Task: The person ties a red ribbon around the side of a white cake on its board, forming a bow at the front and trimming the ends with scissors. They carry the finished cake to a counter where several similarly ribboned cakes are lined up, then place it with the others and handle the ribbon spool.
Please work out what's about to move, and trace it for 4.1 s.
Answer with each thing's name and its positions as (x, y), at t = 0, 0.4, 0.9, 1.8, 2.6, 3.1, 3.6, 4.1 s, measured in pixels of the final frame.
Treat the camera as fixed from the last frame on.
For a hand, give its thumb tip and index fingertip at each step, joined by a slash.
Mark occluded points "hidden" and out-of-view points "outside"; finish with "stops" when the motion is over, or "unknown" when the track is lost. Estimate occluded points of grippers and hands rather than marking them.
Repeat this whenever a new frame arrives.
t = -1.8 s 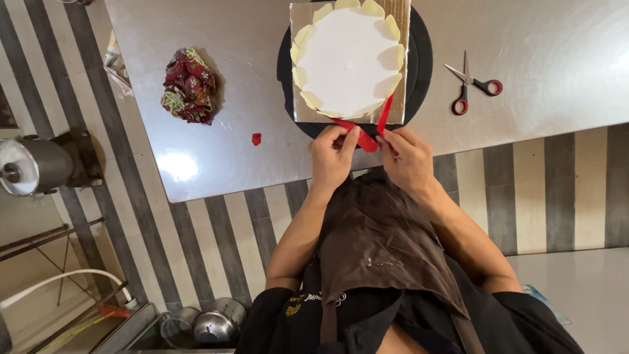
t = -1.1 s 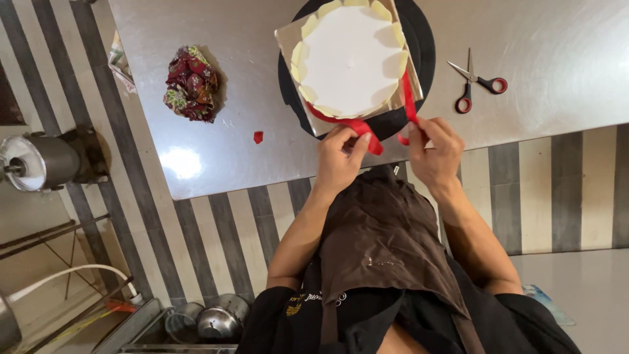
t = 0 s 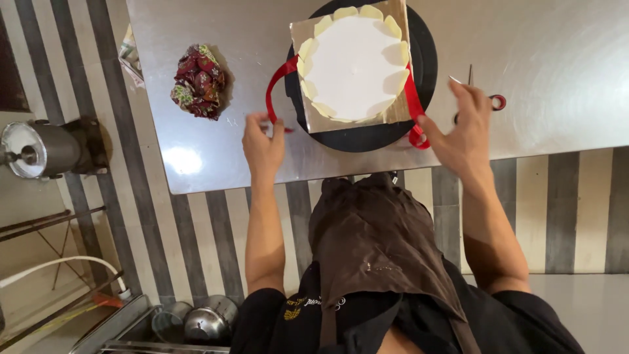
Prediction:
long red ribbon: (414, 102) (421, 62) (442, 41) (401, 107) (388, 119) (363, 136) stops
left hand: (280, 121)/(268, 117) (287, 52)/(286, 40) (288, 25)/(290, 31) (325, 123)/(330, 127) (355, 137)/(356, 136) (362, 137)/(364, 153) (359, 137)/(362, 149) (356, 138)/(354, 137)
right hand: (424, 120)/(451, 83) (424, 77)/(429, 72) (460, 50)/(463, 49) (398, 123)/(400, 121) (382, 137)/(383, 136) (367, 157)/(366, 152) (366, 150)/(379, 125) (368, 141)/(366, 149)

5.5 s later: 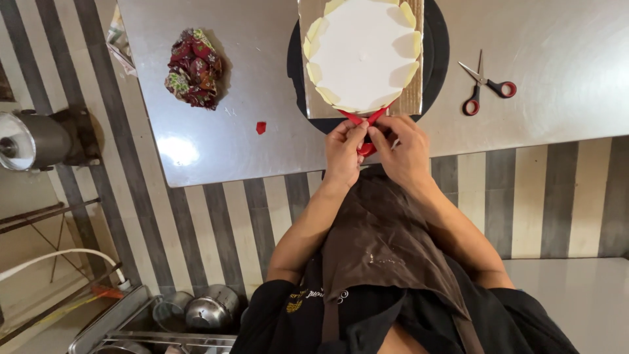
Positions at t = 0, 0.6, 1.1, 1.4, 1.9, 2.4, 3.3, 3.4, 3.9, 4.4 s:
left hand: (363, 124)/(365, 129) (361, 118)/(355, 135) (359, 121)/(359, 133) (358, 120)/(358, 132) (357, 122)/(352, 135) (359, 121)/(355, 133) (370, 127)/(373, 127) (372, 128)/(374, 127) (367, 121)/(368, 128) (364, 121)/(364, 128)
right hand: (373, 129)/(376, 121) (377, 119)/(382, 120) (382, 129)/(379, 116) (384, 134)/(383, 133) (372, 126)/(376, 123) (371, 127)/(375, 124) (382, 124)/(387, 121) (389, 123)/(398, 118) (386, 133)/(388, 130) (377, 119)/(385, 120)

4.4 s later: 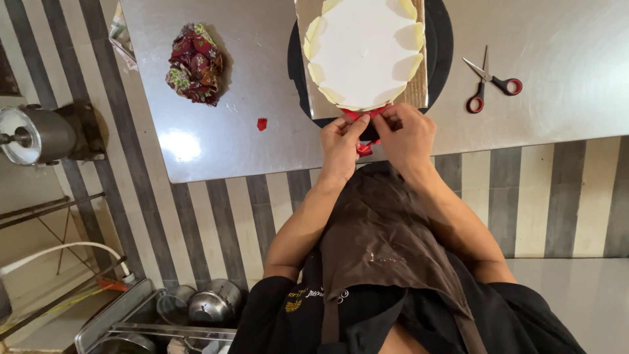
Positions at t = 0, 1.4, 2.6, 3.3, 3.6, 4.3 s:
long red ribbon: (365, 114) (366, 117) (340, 111) (341, 111) (344, 114) (361, 116)
left hand: (365, 116)/(365, 124) (362, 125)/(363, 118) (340, 118)/(337, 114) (332, 120)/(332, 108) (335, 118)/(329, 113) (364, 126)/(362, 113)
right hand: (378, 115)/(386, 116) (376, 130)/(371, 124) (365, 131)/(348, 126) (366, 121)/(357, 118) (368, 118)/(362, 117) (378, 119)/(371, 117)

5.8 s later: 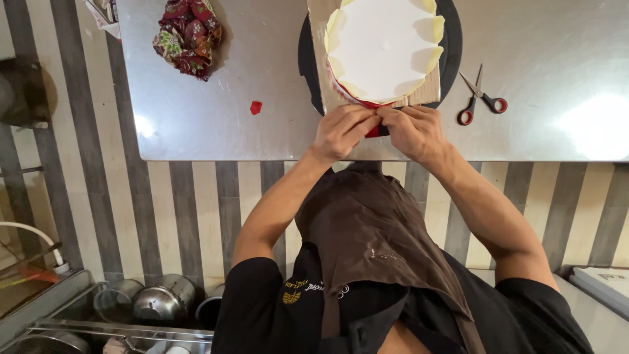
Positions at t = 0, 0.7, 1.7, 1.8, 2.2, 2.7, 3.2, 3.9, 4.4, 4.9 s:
long red ribbon: (371, 106) (381, 111) (380, 109) (377, 109) (375, 106) (365, 108) (352, 105) (341, 99) (331, 93) (332, 92)
red and black scissors: (479, 96) (479, 96) (481, 93) (480, 92) (488, 110) (433, 170) (377, 163) (343, 134) (357, 155) (360, 145)
left hand: (371, 124)/(377, 116) (377, 116)/(376, 109) (391, 131)/(362, 116) (391, 125)/(364, 111) (372, 121)/(352, 117) (355, 122)/(347, 114) (339, 118)/(347, 130) (325, 107)/(329, 129) (297, 97)/(279, 85) (318, 93)/(318, 85)
right hand: (392, 115)/(389, 116) (386, 112)/(405, 126) (472, 117)/(499, 106) (473, 115)/(498, 106) (494, 132)/(498, 127) (429, 176)/(436, 171) (391, 175)/(382, 189) (354, 142)/(355, 160) (369, 170)/(364, 184) (365, 158)/(364, 164)

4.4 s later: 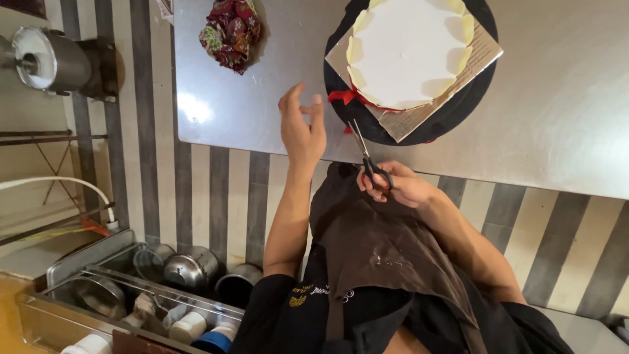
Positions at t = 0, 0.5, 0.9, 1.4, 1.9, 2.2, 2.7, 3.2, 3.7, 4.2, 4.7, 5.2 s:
long red ribbon: (348, 95) (349, 95) (359, 104) (359, 105) (357, 105) (356, 103) stops
red and black scissors: (368, 160) (376, 150) (387, 152) (369, 155) (357, 135) (356, 140) (354, 132) (393, 175) (378, 166) (364, 149) (360, 147) (356, 144)
left hand: (312, 97)/(299, 84) (337, 95)/(338, 87) (347, 108)/(344, 105) (346, 116)/(350, 125) (344, 112)/(347, 123) (340, 113)/(344, 122) (339, 113)/(342, 123) (309, 104)/(295, 89) (347, 107)/(343, 106) (344, 110)/(348, 113) (340, 113)/(344, 114) (338, 112)/(340, 121)
right hand: (378, 177)/(373, 189) (380, 163)/(380, 170) (390, 168)/(388, 176) (374, 173)/(369, 182) (364, 149)/(361, 164) (365, 155)/(362, 172) (360, 149)/(361, 163) (401, 197)/(396, 204) (380, 185)/(377, 195) (368, 166)/(366, 179) (365, 165)/(364, 178) (361, 161)/(361, 176)

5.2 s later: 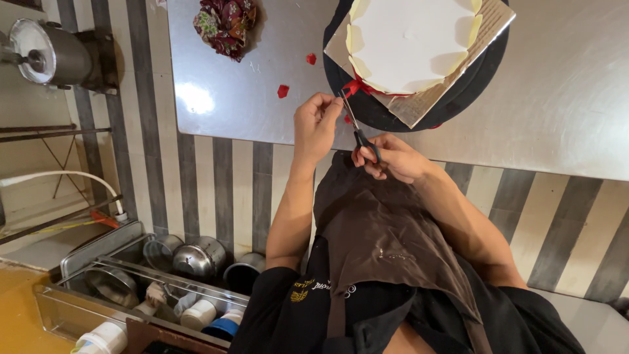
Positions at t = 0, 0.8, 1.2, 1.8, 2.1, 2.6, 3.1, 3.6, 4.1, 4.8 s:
white cake on square board: (414, 40) (414, 40) (414, 40) (414, 40) (406, 19) (400, 18) (396, 23) (400, 27) (398, 29) (398, 18)
red and black scissors: (358, 132) (354, 119) (412, 173) (502, 109) (509, 113) stops
black round cake turntable: (416, 50) (416, 50) (416, 50) (413, 37) (409, 36) (391, 28) stops
left hand: (339, 99)/(341, 108) (338, 98)/(339, 105) (296, 88)/(272, 73) (327, 51)/(313, 32) (334, 54)/(322, 39) (333, 61)/(319, 32) (319, 68)/(316, 29) (329, 80)/(325, 68) (333, 101)/(330, 87) (326, 48)/(321, 25)
right hand: (363, 149)/(364, 165) (362, 135)/(361, 153) (409, 193)/(406, 191) (491, 137)/(531, 120) (418, 126)/(438, 114) (397, 113)/(422, 106) (398, 109)/(431, 100) (395, 110)/(428, 103) (392, 109)/(426, 101) (401, 110)/(429, 104)

